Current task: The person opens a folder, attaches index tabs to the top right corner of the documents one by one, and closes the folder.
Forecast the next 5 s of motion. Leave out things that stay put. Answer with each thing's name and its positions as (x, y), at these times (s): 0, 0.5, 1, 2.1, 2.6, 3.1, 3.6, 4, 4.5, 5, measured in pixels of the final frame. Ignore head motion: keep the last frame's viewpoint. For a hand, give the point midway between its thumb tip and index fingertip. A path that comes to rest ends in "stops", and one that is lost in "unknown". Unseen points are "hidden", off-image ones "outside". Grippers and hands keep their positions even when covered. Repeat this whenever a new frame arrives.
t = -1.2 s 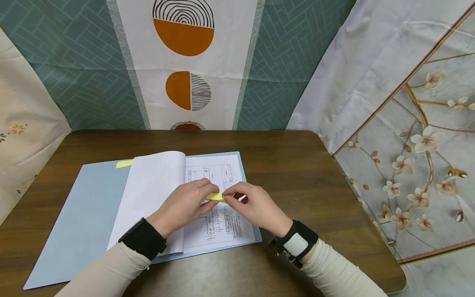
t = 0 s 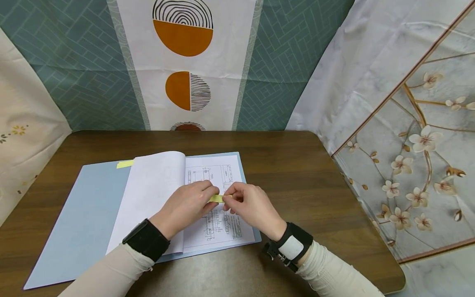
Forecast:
yellow index tab pad: (216, 199) (214, 199) (213, 198) (212, 198) (212, 199) (219, 207) (223, 220) (224, 228) (221, 233) (221, 233)
yellow index tab: hidden (222, 197) (247, 172) (239, 156) (238, 156) (237, 157) (235, 158) stops
bundle of white document pages: (151, 199) (151, 199) (151, 199) (151, 199) (151, 199) (151, 199) (151, 199) (151, 199) (176, 179) (152, 187)
left hand: (215, 202) (210, 200) (210, 201) (209, 201) (209, 201) (216, 210) (219, 222) (219, 229) (215, 219) (175, 224)
right hand: (222, 201) (227, 199) (245, 173) (237, 156) (235, 156) (234, 157) stops

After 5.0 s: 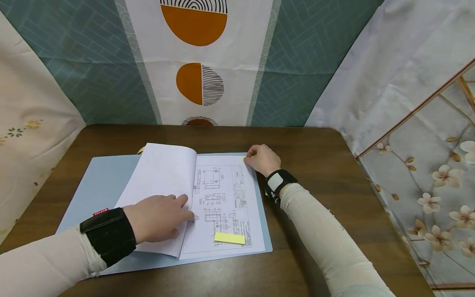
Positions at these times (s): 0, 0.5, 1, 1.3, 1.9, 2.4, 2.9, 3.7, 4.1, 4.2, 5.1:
yellow index tab pad: (229, 238) (229, 238) (229, 238) (229, 238) (229, 238) (229, 238) (229, 238) (227, 239) (227, 239) (227, 238) (270, 214)
bundle of white document pages: (161, 186) (152, 177) (152, 191) stops
left hand: (182, 228) (233, 182) (241, 173) (242, 172) (242, 172) (241, 172) (227, 183) (216, 208) (216, 217) (216, 218) (236, 247)
right hand: (244, 159) (245, 160) (246, 160) (248, 160) (250, 160) (252, 160) (253, 170) (225, 239) (226, 241) (226, 241) (267, 217)

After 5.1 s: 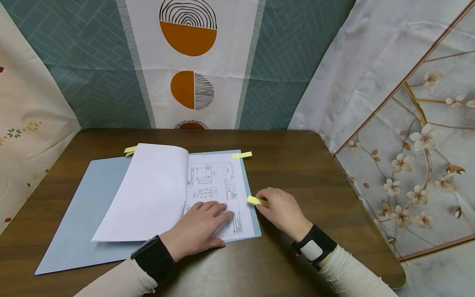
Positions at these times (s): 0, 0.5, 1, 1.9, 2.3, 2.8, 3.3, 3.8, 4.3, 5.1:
yellow index tab pad: (257, 201) (263, 199) (268, 197) (274, 198) stops
yellow index tab: (241, 155) (241, 155) (241, 155) (241, 155) (241, 155) (241, 155) (241, 155) (241, 155) (241, 155) (236, 134)
white sheet with technical drawing: (217, 193) (217, 193) (217, 193) (217, 193) (217, 193) (217, 193) (216, 195) (217, 193) (217, 194) (207, 177)
left hand: (227, 232) (227, 231) (228, 233) (225, 230) (223, 230) (225, 232) (222, 228) (220, 223) (215, 220) (194, 196)
right hand: (255, 205) (262, 201) (267, 200) (245, 215) (241, 226) (240, 226) (238, 217) (249, 199) (239, 215) (230, 218)

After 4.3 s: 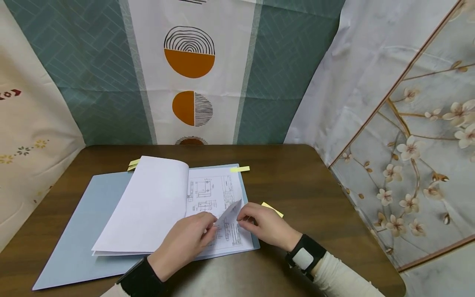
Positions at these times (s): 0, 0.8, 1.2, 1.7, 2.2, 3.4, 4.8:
yellow index tab: (240, 169) (233, 146) (206, 140) (166, 130) (132, 146) (131, 167) (131, 167)
white sheet with technical drawing: (215, 203) (205, 187) (185, 192) (170, 192) (156, 200) (145, 195) (151, 201)
left hand: (213, 230) (193, 205) (178, 215) (157, 226) (137, 236) (187, 192) (194, 209)
right hand: (236, 225) (228, 228) (224, 224) (192, 219) (179, 223) (176, 226) (266, 210)

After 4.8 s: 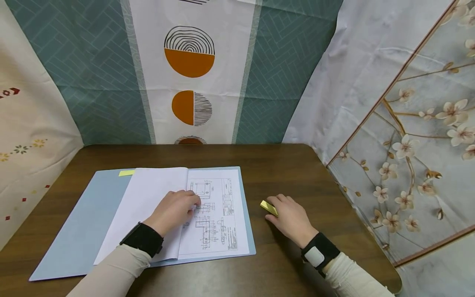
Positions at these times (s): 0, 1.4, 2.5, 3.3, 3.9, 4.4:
yellow index tab pad: (269, 208) (240, 200) (215, 202) (213, 203) (211, 201) (209, 203)
left hand: (194, 210) (210, 203) (213, 206) stops
right hand: (265, 210) (241, 204) (221, 207) (219, 201) (217, 199) (216, 205)

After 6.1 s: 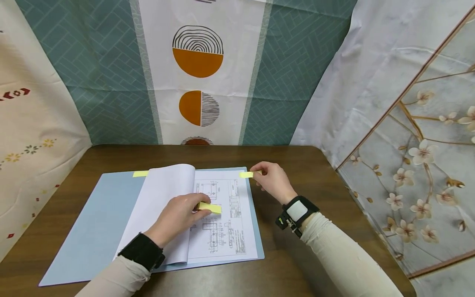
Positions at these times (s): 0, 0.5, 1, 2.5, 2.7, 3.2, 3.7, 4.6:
yellow index tab pad: (210, 208) (225, 238) (222, 254) (219, 260) stops
left hand: (208, 212) (223, 242) (218, 256) (234, 183) (237, 186) (239, 188) (235, 188) (230, 187)

